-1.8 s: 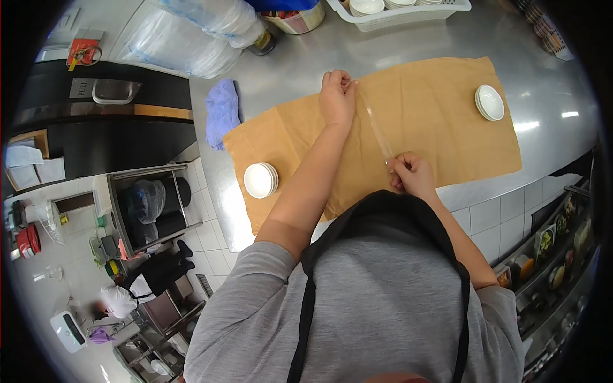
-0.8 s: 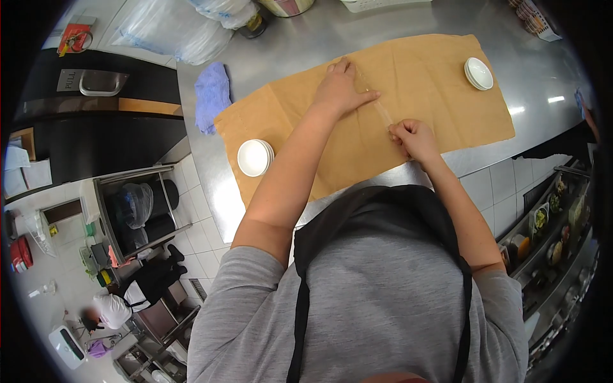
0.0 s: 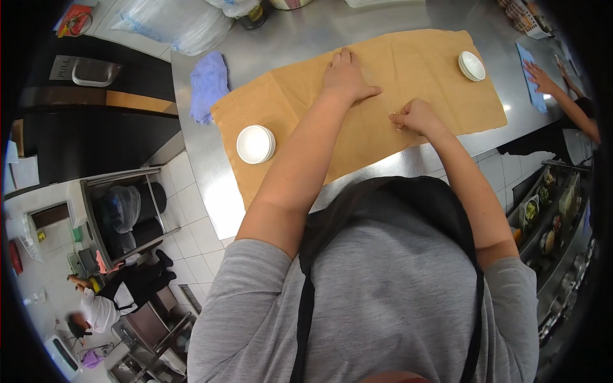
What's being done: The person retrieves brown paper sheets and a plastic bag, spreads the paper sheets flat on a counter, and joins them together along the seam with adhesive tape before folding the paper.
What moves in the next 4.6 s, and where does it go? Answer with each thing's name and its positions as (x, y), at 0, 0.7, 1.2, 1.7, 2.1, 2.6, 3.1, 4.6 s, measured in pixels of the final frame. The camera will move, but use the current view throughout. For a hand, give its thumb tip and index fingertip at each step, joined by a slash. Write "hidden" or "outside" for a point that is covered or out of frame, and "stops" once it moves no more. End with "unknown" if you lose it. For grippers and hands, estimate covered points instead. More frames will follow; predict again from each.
strip of clear tape: (379, 94) (376, 66) stops
left hand: (378, 91)/(350, 53) (387, 105)/(354, 54) outside outside outside outside outside outside
right hand: (392, 115)/(403, 124) (400, 99)/(416, 98) outside outside outside outside outside outside

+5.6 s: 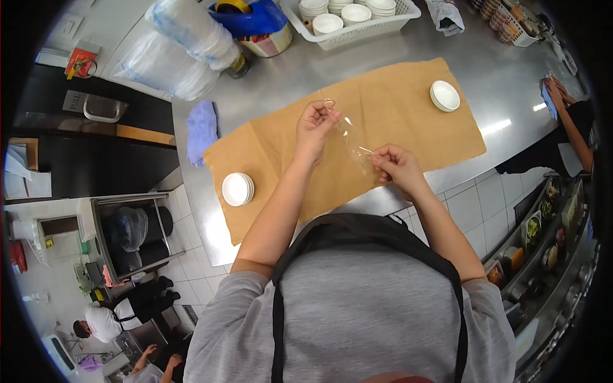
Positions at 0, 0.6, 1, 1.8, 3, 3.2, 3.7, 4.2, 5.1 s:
strip of clear tape: (354, 139) (352, 158) (356, 163) (358, 164) (352, 162) stops
left hand: (339, 112)/(334, 102) (342, 130)/(336, 123) (345, 134)/(340, 132) (345, 137)/(340, 132) (338, 141)/(324, 126) (339, 142)/(322, 122) (321, 118)/(315, 102) (318, 116)/(314, 100) (336, 138)/(328, 123)
right hand: (374, 157)/(373, 158) (370, 175)/(378, 166) (375, 182)/(383, 178) (375, 182)/(384, 179) (328, 115)/(339, 112) (317, 94)/(329, 93) (323, 106)/(336, 95) (360, 163)/(367, 146) (318, 98)/(330, 91)

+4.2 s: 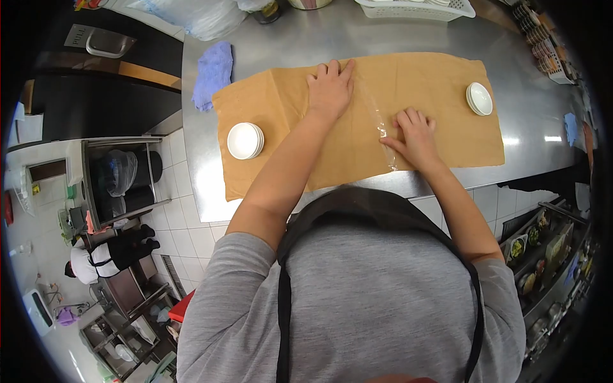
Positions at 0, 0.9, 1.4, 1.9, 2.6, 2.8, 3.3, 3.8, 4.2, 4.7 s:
brown paper sheet: (362, 119) (362, 119) (362, 119) (362, 119) (362, 119) (362, 119) (362, 119) (362, 119) (362, 119) (347, 114)
stack of small white dishes: (245, 141) (245, 141) (245, 141) (249, 141) (315, 123) (320, 123) (352, 24) outside outside outside
stack of small white dishes: (479, 99) (479, 99) (479, 99) (434, 71) (324, 120) (331, 119) (371, 19) outside outside outside
left hand: (351, 81)/(350, 63) (368, 108)/(362, 90) (362, 107)/(358, 89) (264, 162)/(238, 125) (326, 148)/(292, 105) (320, 146)/(306, 105) (353, 16)/(342, 11) outside outside (247, 114)/(239, 93)
right hand: (386, 140)/(398, 125) (354, 62)/(368, 58) (421, 134)/(436, 116) (427, 83)/(428, 55) (329, 138)/(307, 106) (333, 139)/(313, 105) (360, 40)/(360, 2) outside outside (427, 47)/(421, 30)

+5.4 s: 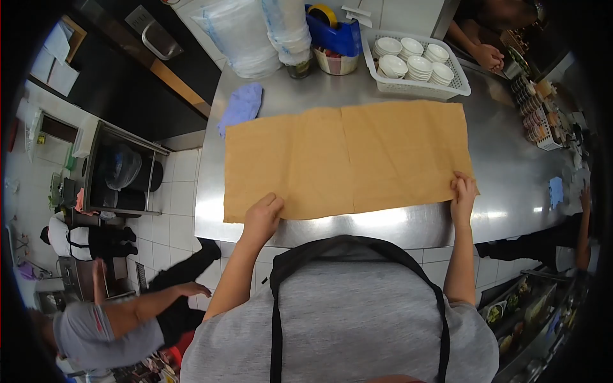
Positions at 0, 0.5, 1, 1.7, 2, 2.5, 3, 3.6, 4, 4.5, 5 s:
brown paper sheet: (348, 160) (350, 174) stops
strip of clear tape: hidden hidden hidden (375, 25) (380, 24) (381, 40) (363, 123) (346, 154) stops
left hand: (276, 210)/(278, 206) (332, 190)/(334, 168) (341, 39)/(342, 40) (348, 25)/(358, 29) (350, 17)/(360, 26) (355, 24)/(353, 30) (352, 89)/(349, 89) (342, 124)/(340, 123) stops
right hand: (458, 188)/(456, 180) (438, 174)/(438, 148) (359, 16)/(360, 18) (398, 29)/(392, 30) (409, 29)/(405, 34) (411, 55)/(404, 57) (370, 155)/(369, 164) (356, 181)/(354, 191) stops

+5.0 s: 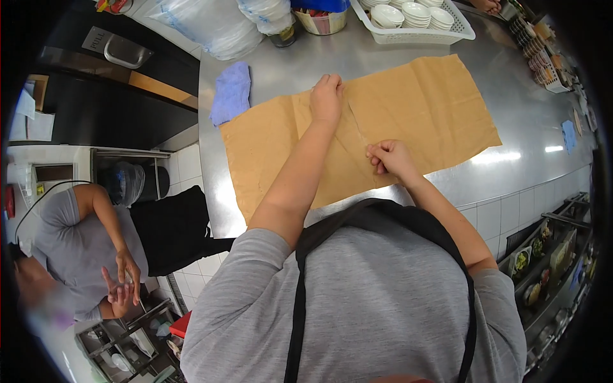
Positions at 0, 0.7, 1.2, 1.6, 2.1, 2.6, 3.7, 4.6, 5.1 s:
left hand: (344, 87)/(337, 84) (355, 126)/(341, 92) (361, 138)/(344, 90) unknown
right hand: (369, 146)/(371, 156) (363, 140)/(364, 149) (369, 146)/(368, 154) (376, 149)/(371, 159) (403, 163)/(395, 180) (385, 148)/(391, 160) outside unknown

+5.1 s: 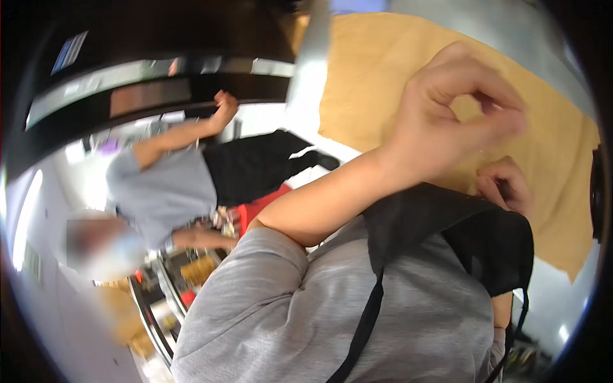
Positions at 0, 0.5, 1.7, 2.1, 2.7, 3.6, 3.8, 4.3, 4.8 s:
strip of clear tape: hidden hidden hidden hidden (536, 368) hidden hidden (480, 373) (406, 367)
left hand: (515, 125)/(510, 111) outside unknown
right hand: (476, 176)/(481, 175) (390, 342)/(389, 346) unknown

